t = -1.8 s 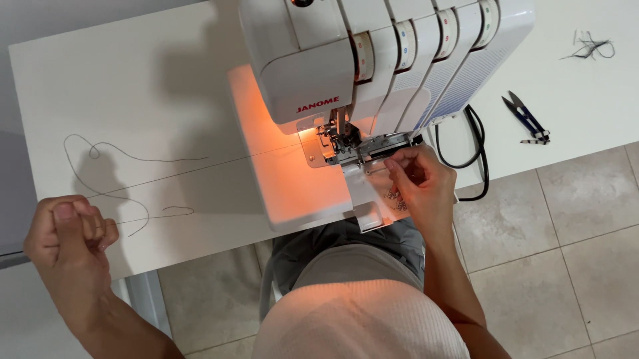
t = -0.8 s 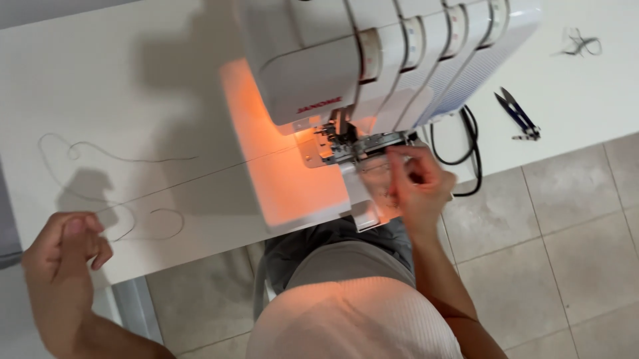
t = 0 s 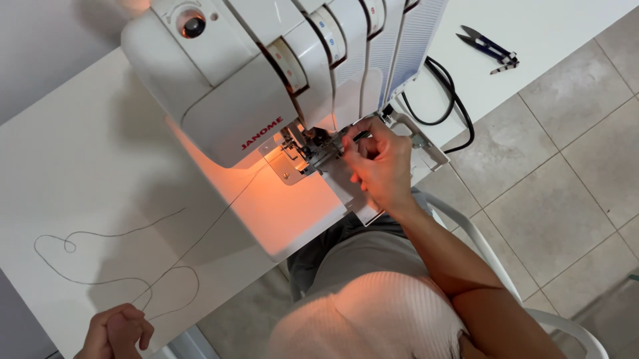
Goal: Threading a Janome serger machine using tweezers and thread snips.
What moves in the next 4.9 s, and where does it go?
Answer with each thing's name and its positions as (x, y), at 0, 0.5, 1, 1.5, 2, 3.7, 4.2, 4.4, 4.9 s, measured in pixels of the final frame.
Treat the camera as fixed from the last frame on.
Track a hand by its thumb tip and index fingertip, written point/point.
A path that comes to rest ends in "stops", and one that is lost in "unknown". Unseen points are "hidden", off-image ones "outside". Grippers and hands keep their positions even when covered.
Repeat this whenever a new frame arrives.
dark blue thread snips: (489, 48) (489, 48) (489, 48) (489, 48) (489, 48) (500, 31) (496, 21) (494, 18) (488, 27)
long dark thread: (140, 282) (128, 267) (104, 272) stops
left hand: (126, 321)/(135, 312) (69, 303)/(100, 319) (91, 291)/(102, 280) (188, 199)/(194, 191) (88, 201)/(114, 206) outside outside unknown
right hand: (348, 139)/(351, 140) (353, 142)/(354, 139) (363, 147)/(364, 144) (361, 145)/(362, 141) (343, 144)/(345, 141) (490, 57)/(497, 34) (480, 36)/(489, 29) (496, 29)/(503, 22) (499, 37)/(493, 24)

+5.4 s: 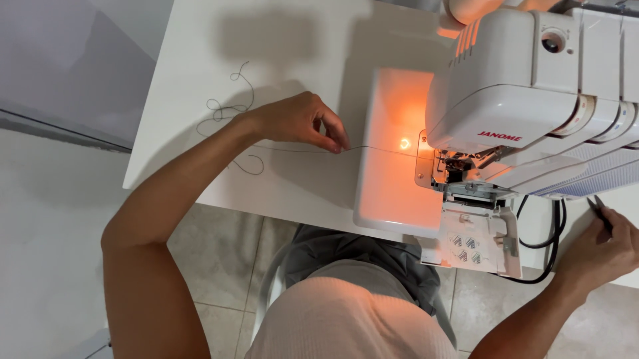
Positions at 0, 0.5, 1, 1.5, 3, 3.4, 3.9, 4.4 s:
dark blue thread snips: (602, 215) (603, 215) (602, 222) (598, 221) (604, 224) (602, 223) (603, 221) (611, 230)
long dark thread: (222, 120) (222, 120) (222, 120) (222, 120) (222, 120) (221, 129) (223, 120) (272, 151)
thin pale thread: hidden hidden (298, 118) (260, 99) hidden hidden hidden hidden
left hand: (335, 153)/(343, 150) (323, 132)/(318, 131) (233, 84)/(233, 85) (170, 53)/(167, 50) (317, 173)/(322, 150) (301, 164)/(310, 153) (284, 158)/(295, 155) (269, 152)/(277, 151)
right hand: (601, 228)/(604, 212) (601, 234)/(605, 217) (595, 231)/(600, 217) (590, 231)/(594, 217) (597, 233)/(599, 223) (594, 232)/(595, 221) (600, 233)/(600, 220) (611, 244)/(615, 232)

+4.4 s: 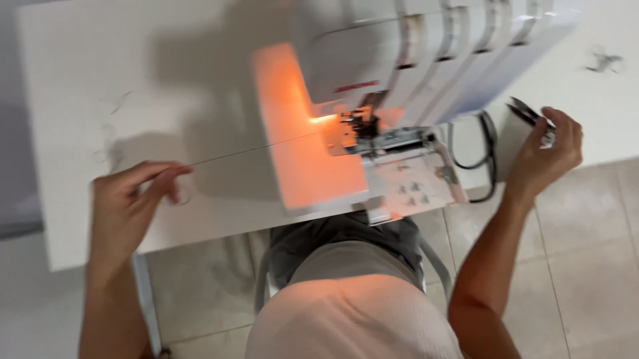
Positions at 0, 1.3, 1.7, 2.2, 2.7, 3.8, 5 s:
long dark thread: (190, 168) (167, 164) (166, 159) (165, 148) (159, 133) (121, 169) (61, 187)
left hand: (174, 171)/(184, 167) (182, 197)/(189, 184) (196, 194)/(199, 182) (178, 176)/(183, 173) (167, 156)/(168, 153) (47, 171)/(60, 174) unknown
right hand: (542, 129)/(541, 118) (408, 145)/(413, 149) (402, 145)/(404, 148) (407, 150)/(411, 150) (420, 144)/(416, 143) (434, 142)/(441, 138) (553, 137)/(555, 124)

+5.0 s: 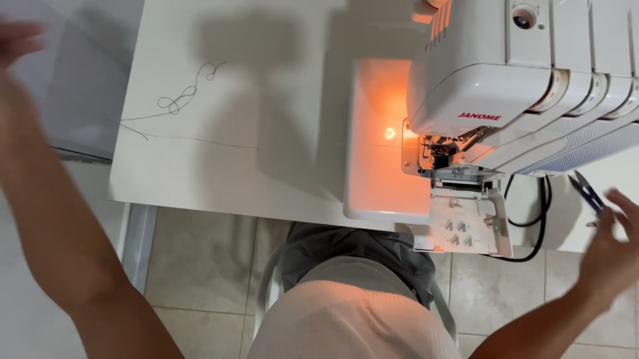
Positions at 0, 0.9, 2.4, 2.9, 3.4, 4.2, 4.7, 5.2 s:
dark blue thread snips: (591, 196) (601, 197) (329, 267) (502, 318) (585, 313) (581, 234) (572, 228) (563, 221)
long dark thread: (175, 108) (175, 108) (225, 114) (457, 128) outside outside (632, 166) (632, 166)
right hand: (605, 210)/(611, 198) (618, 209)/(595, 212) (322, 276)/(324, 274) (507, 324)/(477, 303) (613, 324)/(590, 287) (579, 219)/(601, 207) (544, 221)/(553, 211) (461, 217)/(466, 206)

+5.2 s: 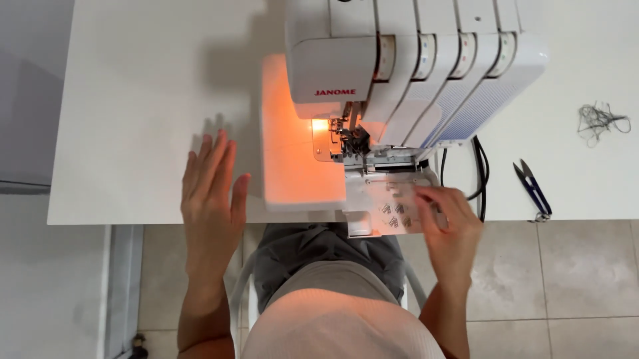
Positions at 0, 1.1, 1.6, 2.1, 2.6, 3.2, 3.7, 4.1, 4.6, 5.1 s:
white hinged serger looper cover: (391, 207) (400, 202) (414, 190) (408, 169) (404, 163) (394, 161) stops
short dark needle thread: hidden hidden (349, 170) (347, 191) (340, 190) (334, 190) (334, 190) (336, 191) (339, 194) (341, 199)
left hand: (251, 175)/(239, 144) (354, 142)/(324, 143) (337, 180)/(329, 181) (343, 232)/(336, 230) (324, 250)/(317, 241) (282, 50)/(302, 47) (280, 20)/(324, 48) (356, 160)/(328, 143) (345, 176)/(334, 179) (342, 186)/(333, 188)
right hand: (420, 199)/(423, 188) (431, 214)/(449, 199) (434, 197)/(463, 177) (435, 174)/(460, 154) (384, 178)/(473, 151) (443, 184)/(474, 171) (404, 183)/(407, 183) (485, 127)/(483, 116) (466, 136)/(465, 127) (472, 143)/(470, 130)

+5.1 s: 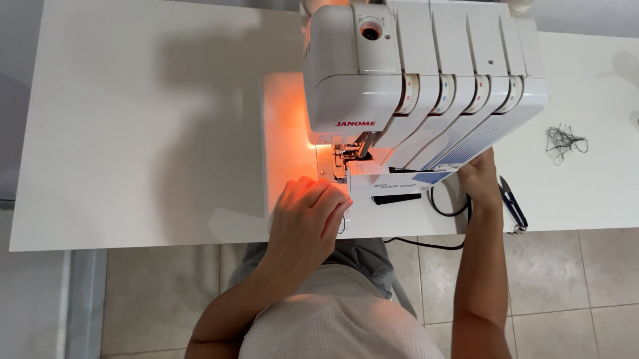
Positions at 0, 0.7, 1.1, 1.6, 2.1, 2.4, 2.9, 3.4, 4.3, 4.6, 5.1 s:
short dark needle thread: (344, 214) (348, 207) (346, 212) (341, 218) (343, 196) (343, 199) (349, 213) (356, 206) (372, 196) (351, 200) (367, 206)
short dark needle thread: hidden hidden hidden hidden hidden (342, 154) (343, 209) (337, 210) (328, 211) stops
left hand: (347, 202)/(339, 205) (343, 250)/(336, 252) (342, 267)/(329, 269) (341, 273)/(328, 270) (322, 148)/(342, 143) (325, 160)/(341, 152) (331, 233)/(340, 231) (301, 272)/(308, 271) (352, 271)/(345, 267) (356, 267)/(351, 264) (348, 272)/(344, 271)
right hand: (454, 152)/(452, 140) (369, 170)/(375, 170) (342, 158)/(352, 159) (344, 193)/(342, 199) (339, 210)/(348, 216) (339, 212)/(349, 217) (351, 194)/(351, 194) (351, 261)/(348, 256) (375, 244)/(380, 247) (359, 276)/(360, 244) (371, 269)/(375, 260)

